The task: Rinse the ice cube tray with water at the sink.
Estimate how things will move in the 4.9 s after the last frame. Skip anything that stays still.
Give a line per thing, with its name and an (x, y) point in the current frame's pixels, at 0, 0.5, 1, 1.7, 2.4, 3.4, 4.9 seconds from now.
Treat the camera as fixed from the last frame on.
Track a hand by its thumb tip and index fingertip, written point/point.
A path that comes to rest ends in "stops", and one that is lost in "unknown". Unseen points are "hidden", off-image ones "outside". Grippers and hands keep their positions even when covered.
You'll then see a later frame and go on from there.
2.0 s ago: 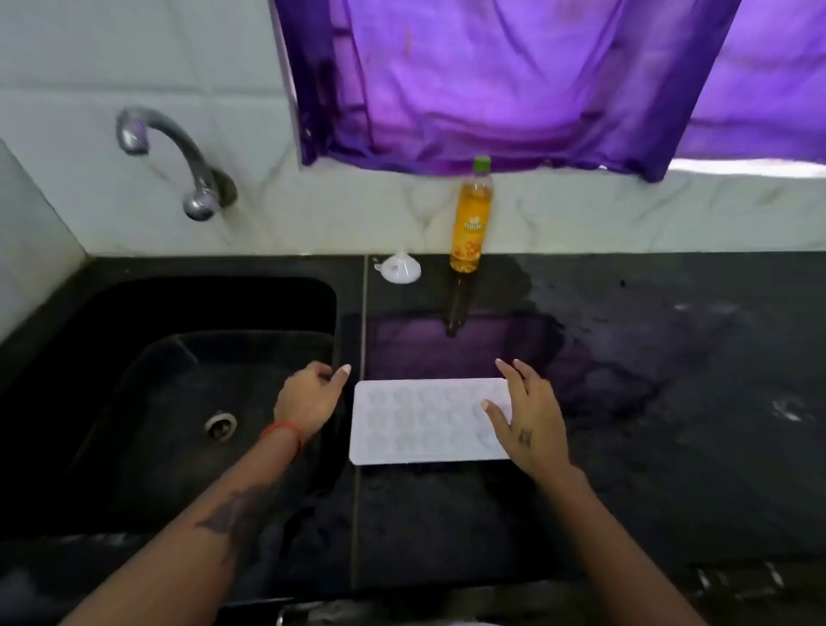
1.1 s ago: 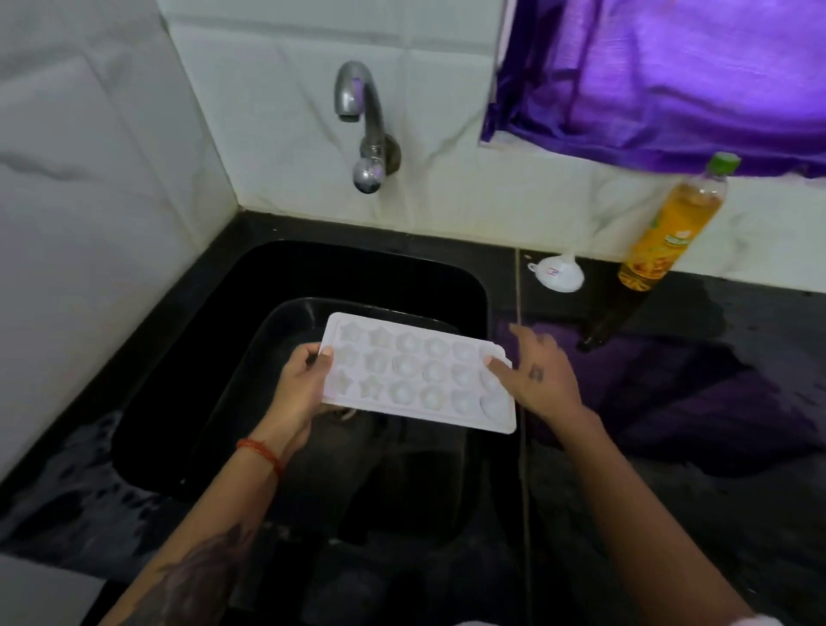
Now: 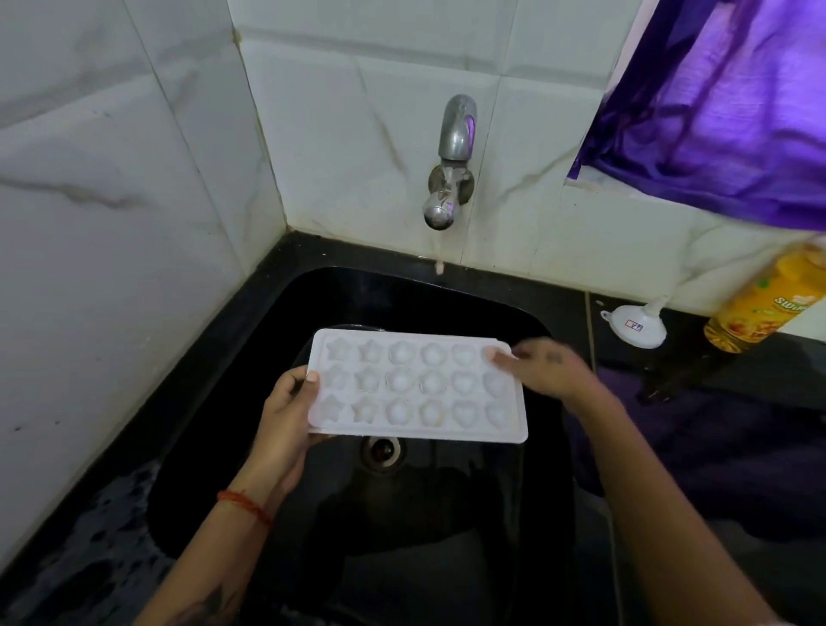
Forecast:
white ice cube tray: (417, 385) (451, 359) (468, 328) (459, 313) (349, 312) (520, 288) (486, 314)
left hand: (314, 370)/(328, 371) (348, 344)/(367, 341) (373, 323)/(389, 298) (369, 342)/(380, 331) (252, 316)/(262, 294) (419, 308)/(425, 289) (398, 294)/(396, 262)
right hand: (488, 343)/(503, 356) (536, 388)/(529, 345) (548, 354)/(569, 332) (532, 303)/(533, 279) (435, 326)/(437, 310) (597, 292)/(617, 274) (557, 325)/(591, 296)

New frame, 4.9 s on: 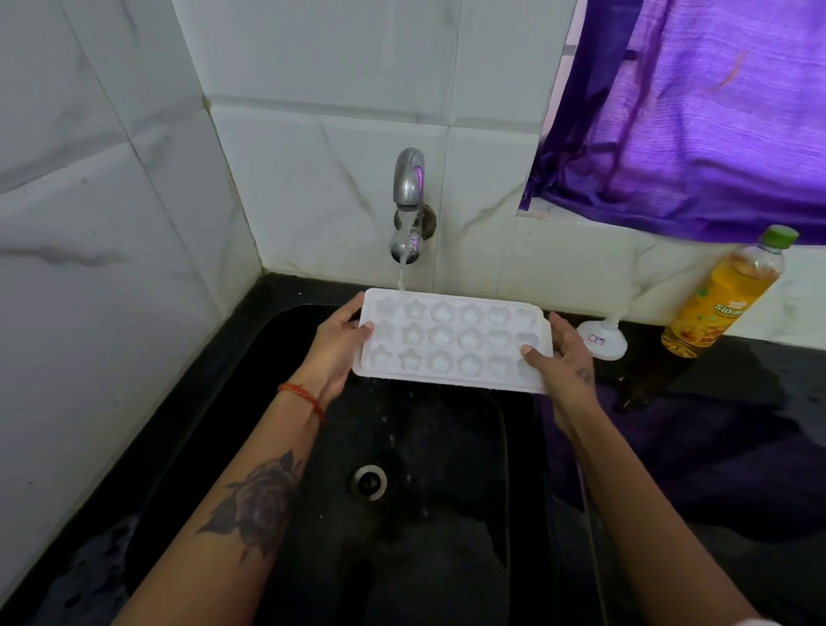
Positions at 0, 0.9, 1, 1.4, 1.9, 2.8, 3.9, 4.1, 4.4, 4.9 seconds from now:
white ice cube tray: (454, 339) (354, 344) (373, 339) (462, 331) (385, 331) (377, 350) (432, 363) (421, 363) (413, 371) (404, 398)
left hand: (371, 327)/(367, 297) (267, 354)/(267, 335) (292, 359)/(291, 333) (378, 334)/(384, 324) (304, 305)/(314, 296) (288, 346)/(301, 336) (387, 422)/(391, 417) (373, 419)/(372, 407) (353, 409)/(330, 391) (349, 428)/(328, 386)
right hand: (521, 345)/(550, 316) (426, 329)/(433, 288) (441, 319)/(447, 279) (536, 332)/(549, 304) (460, 350)/(467, 329) (394, 235)/(397, 248) (483, 331)/(477, 319) (485, 345)/(479, 329) (494, 353)/(483, 344) (514, 391)/(479, 361)

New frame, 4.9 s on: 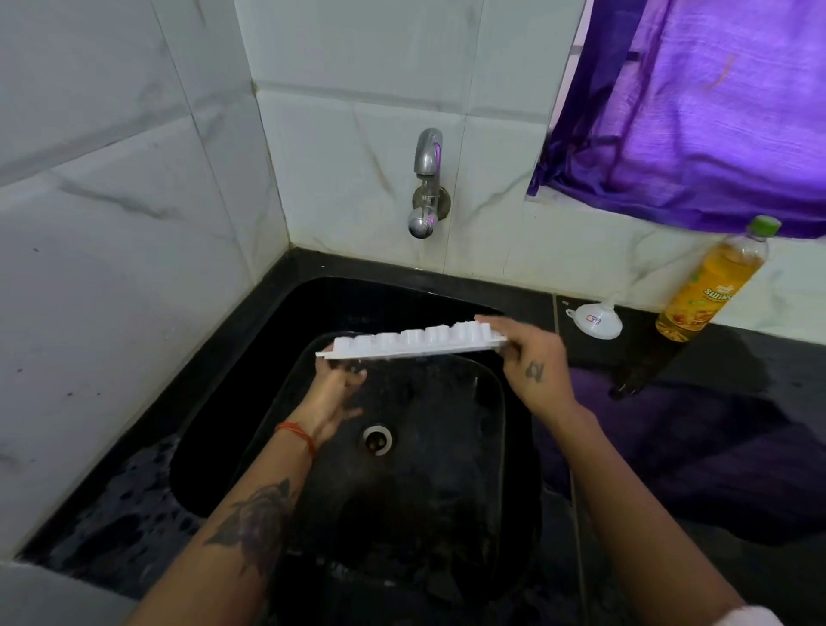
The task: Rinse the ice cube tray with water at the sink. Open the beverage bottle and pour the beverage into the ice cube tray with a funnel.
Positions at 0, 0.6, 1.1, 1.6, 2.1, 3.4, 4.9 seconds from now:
white ice cube tray: (413, 342) (409, 365) (444, 404) (681, 499) (710, 524) stops
orange beverage bottle: (712, 285) (712, 285) (712, 285) (712, 285) (712, 285) (809, 394) (822, 415)
green bottle cap: (764, 226) (764, 226) (764, 226) (764, 226) (764, 226) outside outside
left hand: (363, 374)/(346, 338) (355, 407)/(332, 345) (375, 402)/(353, 389) (580, 473)/(562, 447) (623, 443)/(595, 411) (779, 403)/(749, 357) outside
right hand: (509, 343)/(480, 315) (506, 371)/(489, 342) (522, 410)/(532, 399) (775, 532)/(779, 507) (794, 519)/(791, 500) (783, 396)/(818, 363) outside

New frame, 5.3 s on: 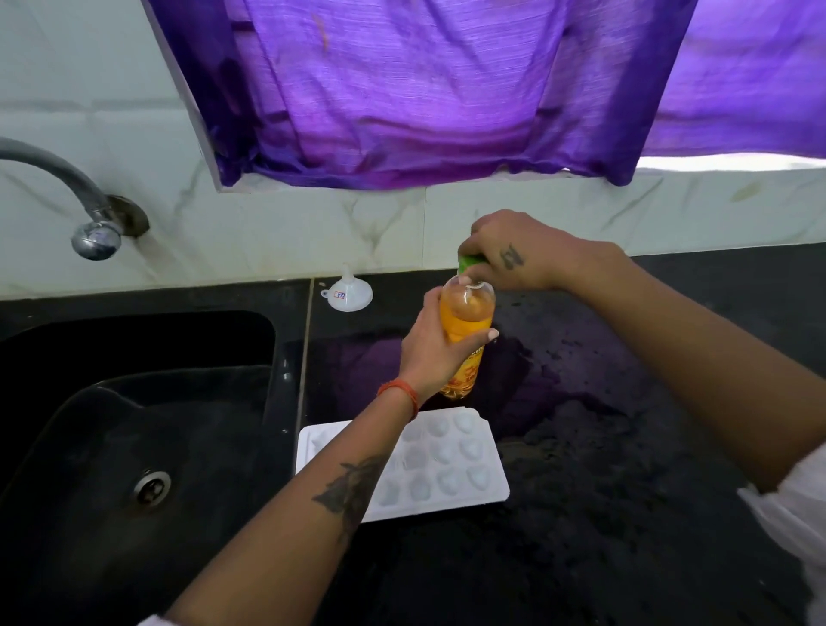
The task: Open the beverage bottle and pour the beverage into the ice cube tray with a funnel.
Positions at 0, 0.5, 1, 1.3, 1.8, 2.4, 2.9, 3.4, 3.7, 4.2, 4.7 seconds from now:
green bottle cap: (471, 262) (474, 261) (481, 259) (482, 254) (482, 258) (486, 256) (533, 343) (513, 403) hidden hidden hidden
small white funnel: (348, 293) (348, 293) (348, 293) (348, 293) (348, 293) (348, 293) (348, 293) (348, 293) (348, 293) (355, 293) (340, 279)
left hand: (497, 329)/(456, 285) (487, 331)/(460, 286) (496, 325)/(460, 288) (496, 324)/(462, 288) (495, 325)/(459, 288) (490, 326)/(456, 290) (481, 352)/(449, 308) (438, 356)/(432, 335) (379, 303)/(372, 273) (346, 280)/(348, 281) (338, 302)/(335, 282)
right hand: (457, 266)/(462, 261) (458, 267)/(453, 257) (461, 268)/(454, 258) (453, 266)/(470, 257) (470, 269)/(452, 263) (481, 267)/(458, 269) (514, 357)/(515, 337) (471, 374)/(491, 323) (435, 346)/(488, 279) (431, 354)/(478, 295) (429, 342)/(467, 290)

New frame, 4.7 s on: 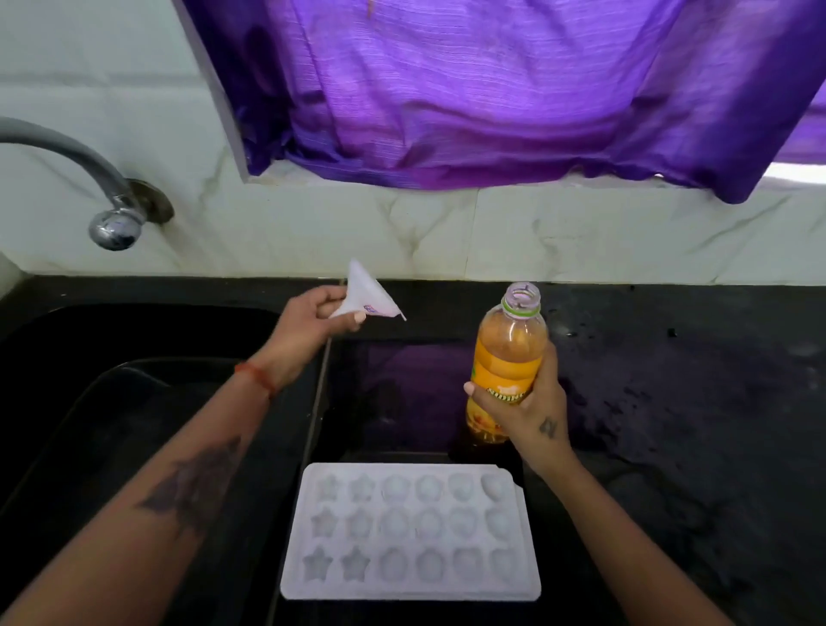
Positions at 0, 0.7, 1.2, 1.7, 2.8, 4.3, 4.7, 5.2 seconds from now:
orange beverage bottle: (507, 368) (411, 390) (412, 416) (434, 427) (447, 426) (486, 433) stops
small white funnel: (366, 296) (302, 460) (290, 488) (300, 498) (299, 521) (346, 514) (349, 511) (351, 503)
left hand: (362, 323)/(362, 298) (341, 443)/(304, 378) (327, 479)/(290, 409) (323, 494)/(293, 424) (323, 518)/(302, 433) (360, 511)/(341, 429) (358, 510)/(344, 427) (358, 496)/(338, 417)
right hand: (462, 387)/(517, 331) (412, 430)/(411, 350) (416, 464)/(413, 382) (441, 468)/(433, 393) (448, 449)/(418, 388) (483, 458)/(454, 391) (484, 461)/(458, 392) (496, 476)/(485, 392)

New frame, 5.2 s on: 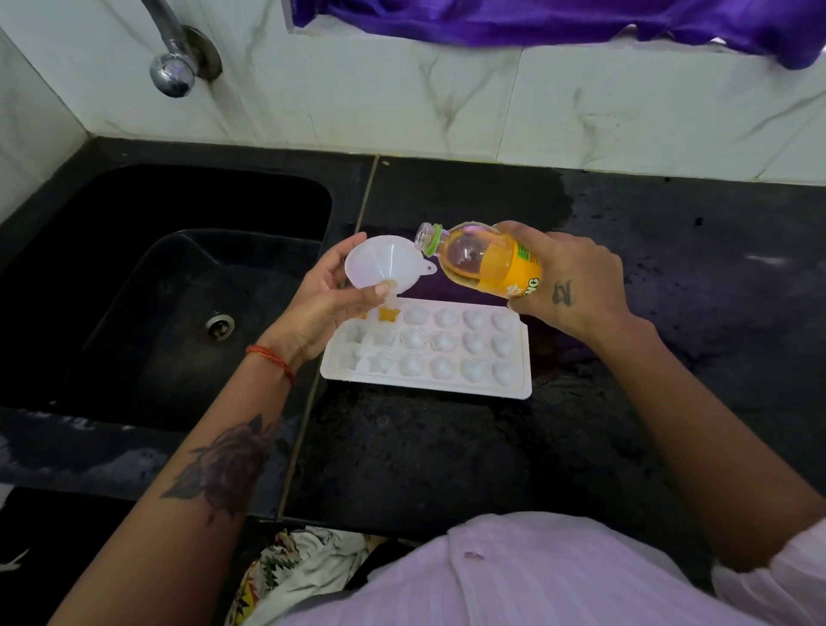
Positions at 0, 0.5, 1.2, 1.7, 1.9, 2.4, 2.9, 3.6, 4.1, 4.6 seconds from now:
orange beverage bottle: (506, 265) (531, 275) (531, 273) (554, 272) (570, 279) (575, 284) (581, 278) (611, 294) (614, 282) (646, 299)
small white funnel: (383, 266) (411, 280) (415, 281) (443, 277) (450, 282) (452, 285) (466, 274) (486, 288) (496, 274) (513, 289)
left hand: (386, 296)/(372, 242) (418, 309)/(404, 256) (417, 310)/(406, 257) (444, 305)/(434, 252) (454, 315)/(443, 259) (452, 316)/(445, 262) (465, 305)/(455, 249) (486, 319)/(478, 264) (494, 304)/(485, 248) (515, 322)/(503, 263)
right hand: (504, 299)/(504, 223) (519, 297)/(510, 230) (518, 301)/(513, 231) (547, 308)/(545, 228) (556, 309)/(552, 232) (557, 309)/(553, 236) (563, 316)/(576, 235) (603, 314)/(593, 245) (605, 319)/(615, 235) (635, 316)/(626, 248)

